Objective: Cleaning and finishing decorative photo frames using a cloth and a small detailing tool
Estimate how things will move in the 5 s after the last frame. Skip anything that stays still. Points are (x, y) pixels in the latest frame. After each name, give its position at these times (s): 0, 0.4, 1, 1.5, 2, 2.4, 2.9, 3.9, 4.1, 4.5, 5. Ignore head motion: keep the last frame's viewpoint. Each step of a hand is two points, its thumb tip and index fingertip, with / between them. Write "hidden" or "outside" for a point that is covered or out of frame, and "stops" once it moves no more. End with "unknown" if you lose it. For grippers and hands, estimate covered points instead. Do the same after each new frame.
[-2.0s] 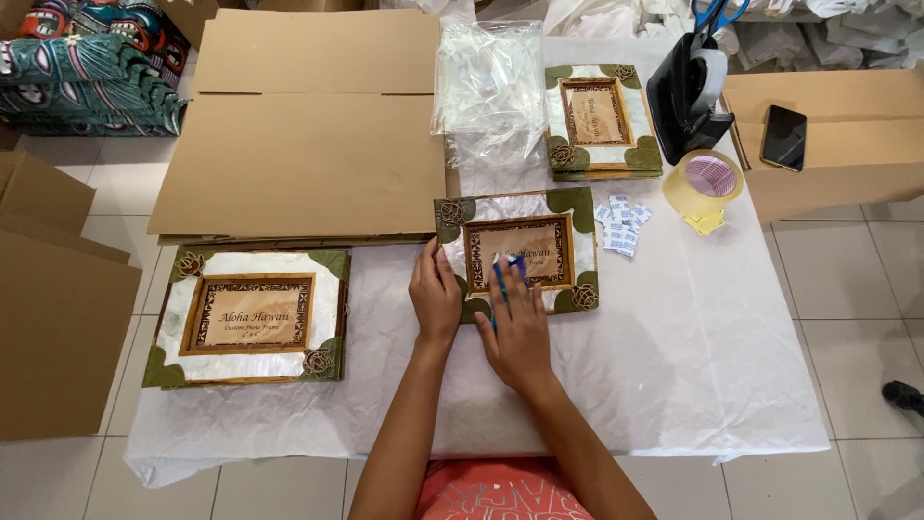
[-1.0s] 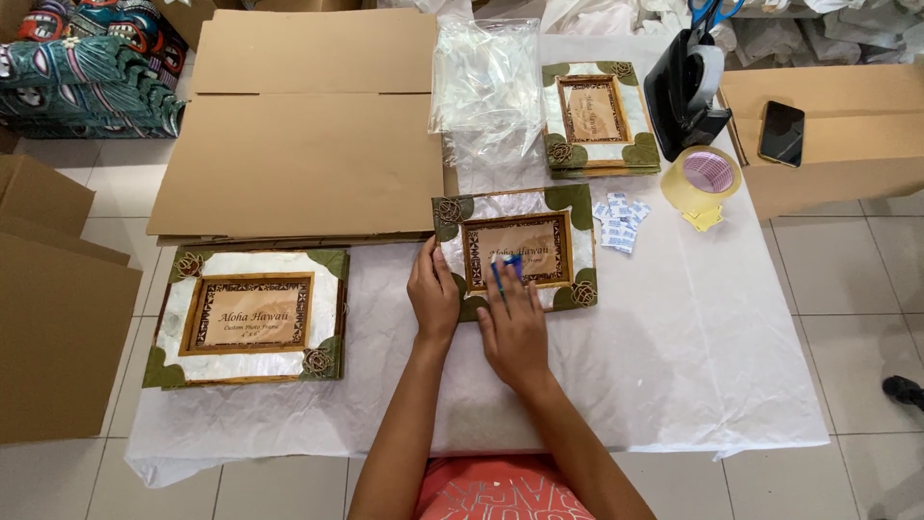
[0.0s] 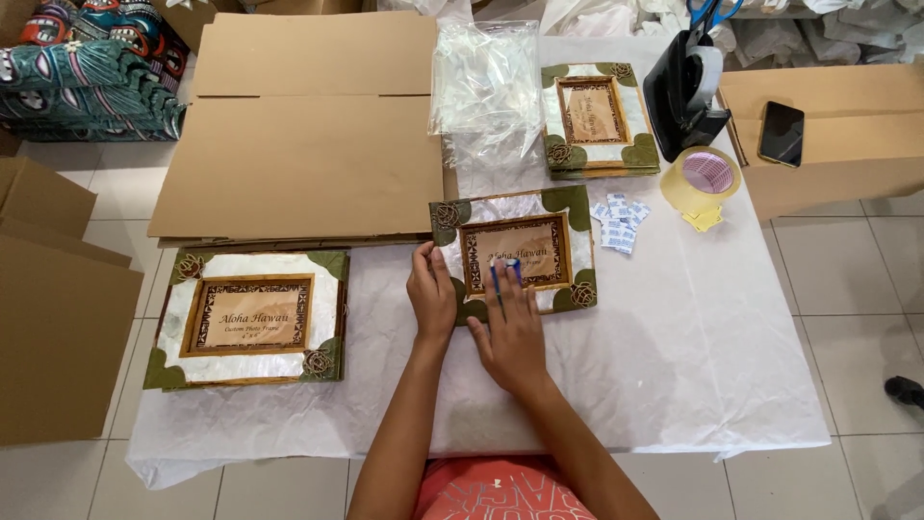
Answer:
blue patterned cloth: (504, 274) (503, 286) (500, 273) (477, 281) (471, 283) (496, 277) (511, 278) (578, 278) (568, 274) (562, 275) (542, 273)
right hand: (467, 318)/(484, 272) (484, 313)/(498, 273) (469, 317)/(485, 273) (445, 334)/(452, 289) (446, 335)/(450, 289) (452, 329)/(459, 281) (478, 313)/(489, 271) (559, 291)/(588, 261) (537, 292)/(568, 258) (536, 290)/(576, 259) (502, 304)/(531, 265)

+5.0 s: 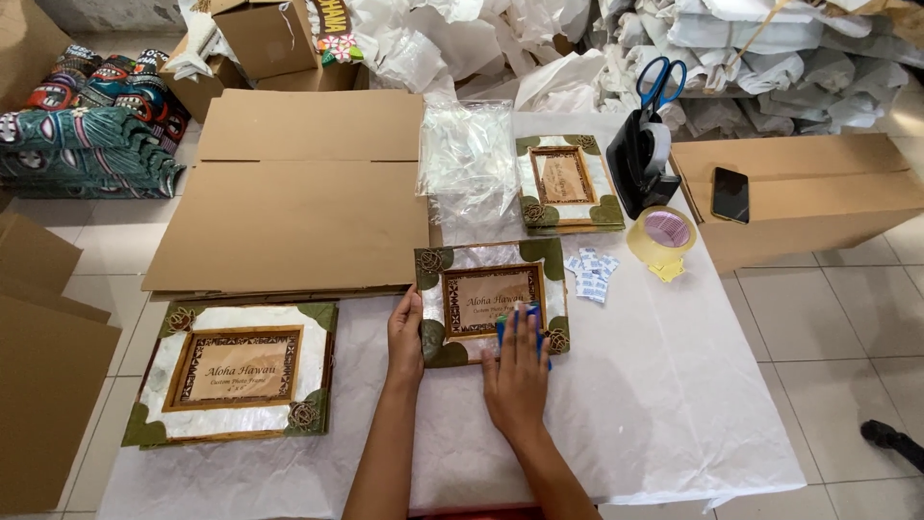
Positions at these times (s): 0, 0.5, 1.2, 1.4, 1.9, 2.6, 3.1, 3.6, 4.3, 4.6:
blue patterned cloth: (521, 321) (540, 319) (495, 330) (562, 324) (551, 300) (559, 272) (542, 266) (564, 281) (487, 264) (539, 262)
right hand: (484, 352)/(511, 313) (514, 340)/(552, 311) (499, 353)/(506, 319) (537, 335)/(565, 307) (522, 313)/(554, 285) (568, 281)/(567, 252) (539, 275)/(553, 241) (575, 285)/(571, 258) (470, 285)/(461, 254) (543, 270)/(538, 248)

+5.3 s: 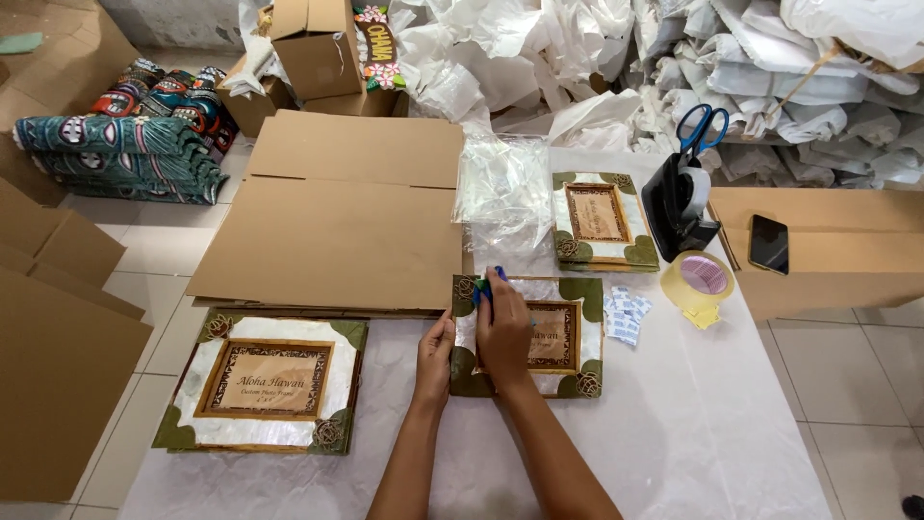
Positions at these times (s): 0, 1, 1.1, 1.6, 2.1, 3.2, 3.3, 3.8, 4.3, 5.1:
blue patterned cloth: (487, 286) (548, 294) (560, 303) (578, 326) (591, 343) (594, 361) (595, 360) (603, 362) (590, 309) (590, 321)
right hand: (486, 296)/(483, 274) (552, 303)/(543, 295) (572, 307)/(562, 298) (588, 324)/(591, 294) (603, 345)/(601, 326) (601, 364)/(593, 353) (602, 365)/(593, 353) (609, 354)/(598, 344) (600, 322)/(585, 307) (596, 330)/(585, 314)

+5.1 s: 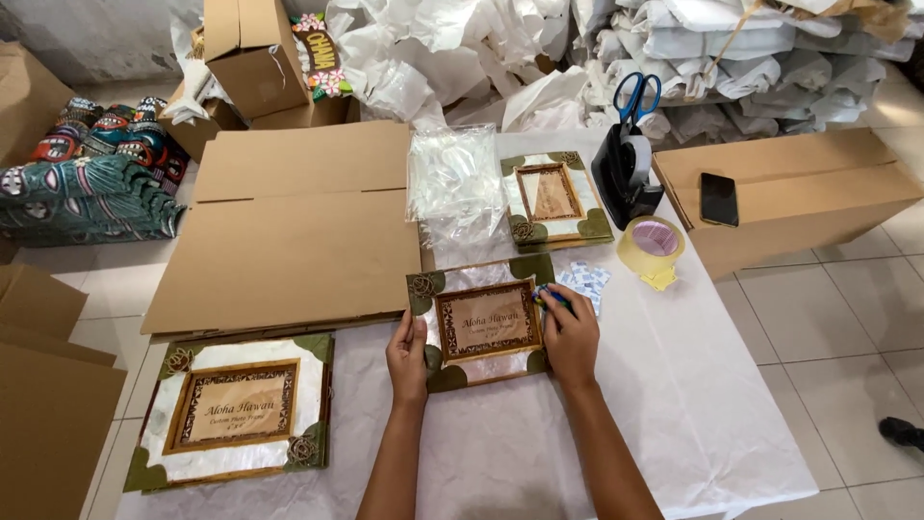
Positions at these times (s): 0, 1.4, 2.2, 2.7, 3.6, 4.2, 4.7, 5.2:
blue patterned cloth: (546, 296) (551, 291) (539, 276) (530, 279) (486, 283) (477, 285) (467, 284) (450, 289)
right hand: (553, 305)/(540, 290) (560, 297)/(553, 281) (546, 282)/(538, 271) (535, 284)/(526, 270) (487, 297)/(476, 286) (481, 299)/(469, 289) (473, 294)/(460, 286) (457, 299)/(445, 290)

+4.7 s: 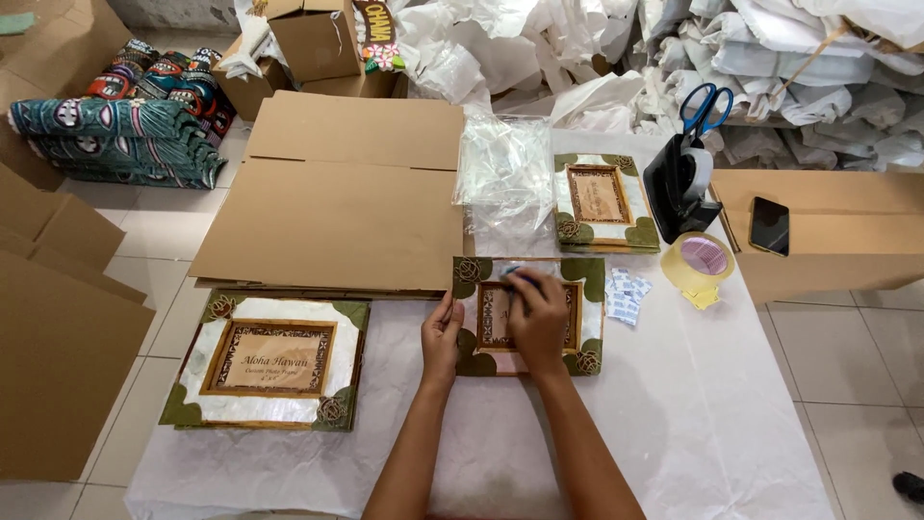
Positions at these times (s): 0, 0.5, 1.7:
blue patterned cloth: (515, 273) (498, 276) (481, 292)
right hand: (519, 284)/(509, 274) (503, 287)/(493, 276) (478, 306)/(471, 292)

